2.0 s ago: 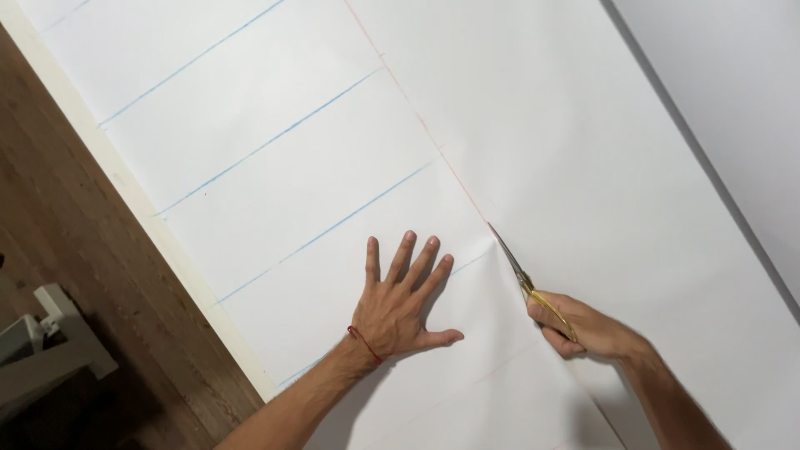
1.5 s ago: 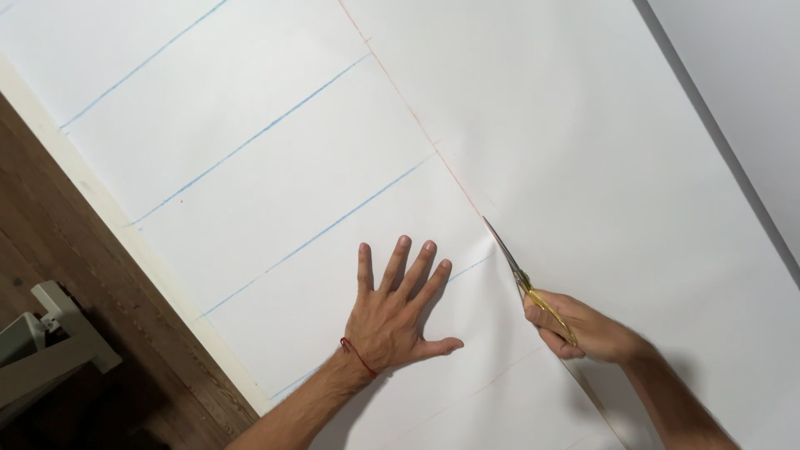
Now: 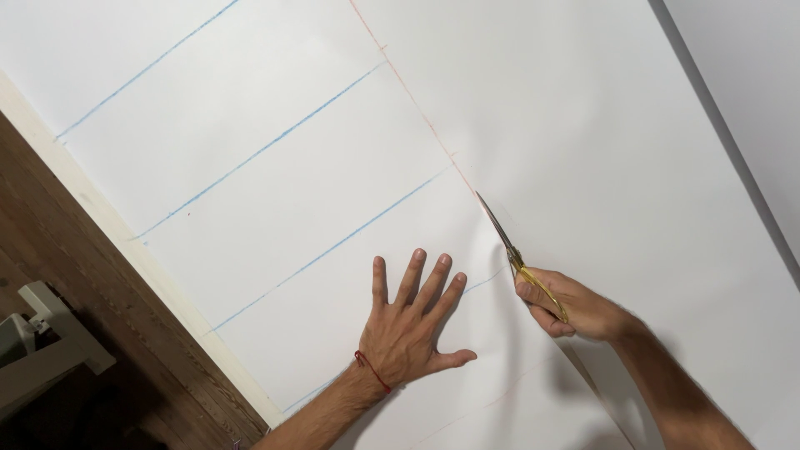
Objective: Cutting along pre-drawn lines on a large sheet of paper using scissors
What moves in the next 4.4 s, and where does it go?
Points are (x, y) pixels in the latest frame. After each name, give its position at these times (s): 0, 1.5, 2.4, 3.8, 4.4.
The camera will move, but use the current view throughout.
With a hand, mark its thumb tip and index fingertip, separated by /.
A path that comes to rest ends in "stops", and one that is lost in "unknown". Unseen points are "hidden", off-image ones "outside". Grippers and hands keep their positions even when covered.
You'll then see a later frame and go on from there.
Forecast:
gold-handled scissors: (516, 260) (494, 221) (478, 196) (456, 164) (465, 177)
left hand: (480, 358)/(462, 275) (472, 356)/(462, 275) (468, 357)/(461, 276) (435, 357)/(427, 267) (321, 243)/(345, 168)
right hand: (512, 285)/(541, 303) (488, 247)/(512, 266) (470, 220)/(502, 239) (457, 181)/(485, 207) (464, 202)/(488, 221)

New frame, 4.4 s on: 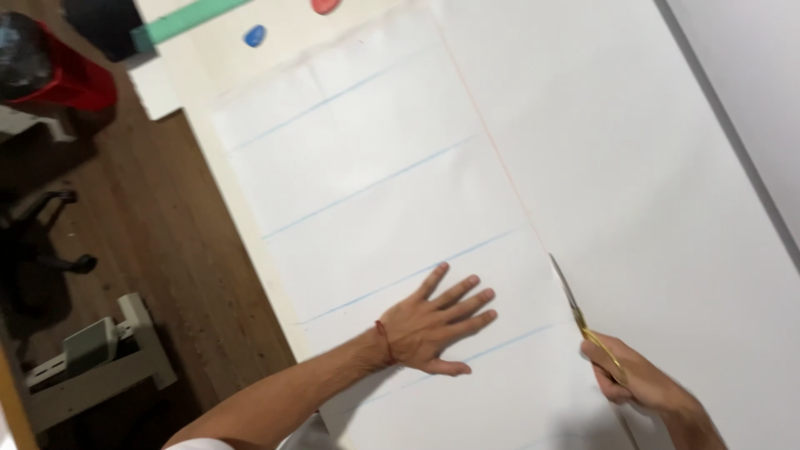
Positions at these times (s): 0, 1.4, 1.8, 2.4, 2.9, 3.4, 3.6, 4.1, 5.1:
gold-handled scissors: (580, 320) (578, 321) (579, 320) (572, 303) (567, 290) (560, 275) (557, 269) (551, 254) (537, 222)
left hand: (470, 374)/(496, 312) (473, 365)/(500, 316) (472, 364)/(499, 315) (471, 362)/(499, 314) (471, 360)/(500, 313) (471, 357)/(499, 311) stops
right hand: (578, 344)/(600, 366) (585, 344)/(583, 369) (585, 343)/(583, 367) (577, 326)/(576, 350) (571, 310)/(572, 336) (564, 292)/(566, 320) (560, 287)/(564, 314) (552, 270)/(558, 298) (529, 241)/(554, 261)

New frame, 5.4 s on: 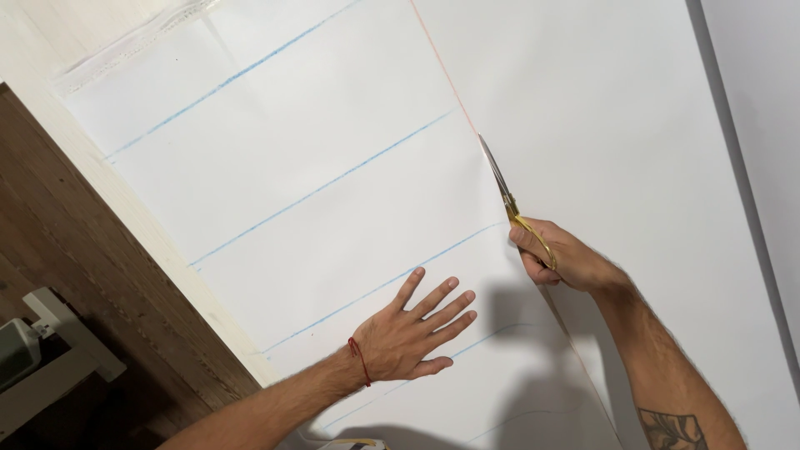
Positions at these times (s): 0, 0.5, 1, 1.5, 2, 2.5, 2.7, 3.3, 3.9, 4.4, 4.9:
gold-handled scissors: (511, 206) (505, 194) (497, 175) (491, 158) (485, 142) (476, 124) (472, 116) (458, 90) (443, 62) (428, 33) outside
right hand: (506, 231)/(524, 251) (499, 215)/(518, 237) (493, 196)/(515, 219) (489, 180)/(507, 206) (482, 165)/(504, 191) (474, 144)/(488, 176) (470, 136)/(486, 169) (457, 107)/(467, 150) (441, 77)/(459, 124) (424, 47)/(449, 98) (404, 12)/(440, 60)

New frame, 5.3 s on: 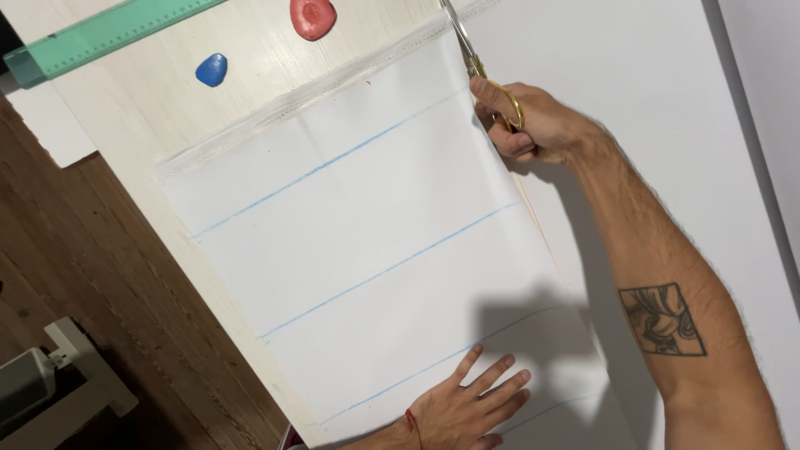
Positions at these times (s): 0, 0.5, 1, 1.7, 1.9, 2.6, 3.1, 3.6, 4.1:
gold-handled scissors: (476, 69) (472, 37) (709, 414) outside outside outside outside outside outside
left hand: (499, 443)/(526, 393) (499, 444)/(526, 393) outside/(527, 403) outside outside outside outside outside outside
right hand: (470, 80)/(492, 119) (477, 48)/(482, 101) outside outside outside outside outside outside outside

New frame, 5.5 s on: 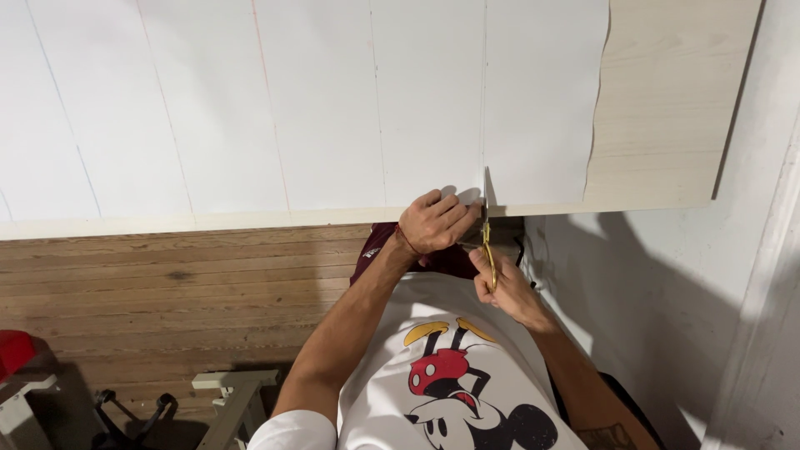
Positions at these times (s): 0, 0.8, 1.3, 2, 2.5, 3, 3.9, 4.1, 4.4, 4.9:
gold-handled scissors: (485, 230) (487, 218) (488, 208) (488, 192) (486, 192) (487, 174) (487, 141) (485, 133) (485, 120) (485, 96)
left hand: (472, 212)/(474, 211) (473, 214)/(472, 212) (472, 216)/(467, 217) (475, 211)/(463, 215) (475, 228)/(472, 206) (473, 224)/(475, 205) (465, 217)/(475, 205) (464, 215)/(479, 204) (463, 213)/(483, 200) (463, 212)/(488, 197)
right hand: (478, 253)/(467, 272) (479, 233)/(466, 250) (482, 225)/(467, 240) (480, 203)/(464, 224) (481, 203)/(464, 223) (480, 182)/(467, 206) (476, 154)/(473, 177) (475, 147)/(472, 171) (474, 135)/(472, 160) (475, 110)/(473, 136)

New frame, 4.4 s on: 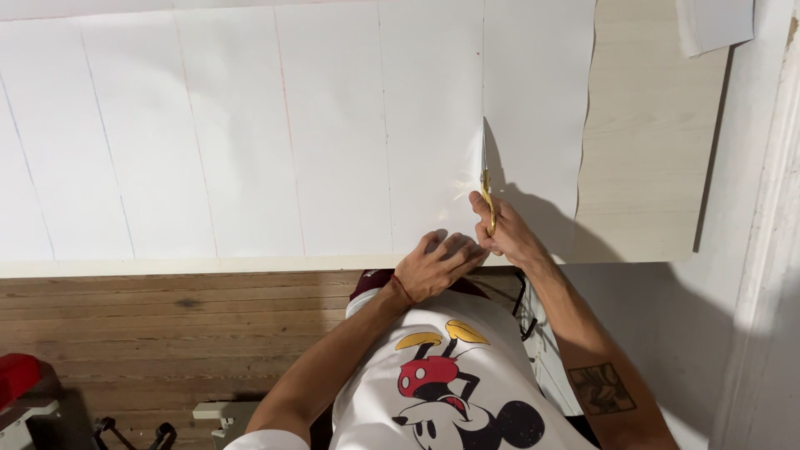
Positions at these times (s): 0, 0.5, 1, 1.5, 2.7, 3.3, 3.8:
gold-handled scissors: (485, 180) (485, 160) (484, 138) (484, 118) (483, 83) (486, 55) (490, 62)
right hand: (475, 194)/(474, 214) (476, 172)/(475, 193) (475, 148)/(474, 172) (474, 127)/(473, 153) (472, 89)/(472, 118) (473, 56)/(475, 88) (485, 67)/(482, 105)

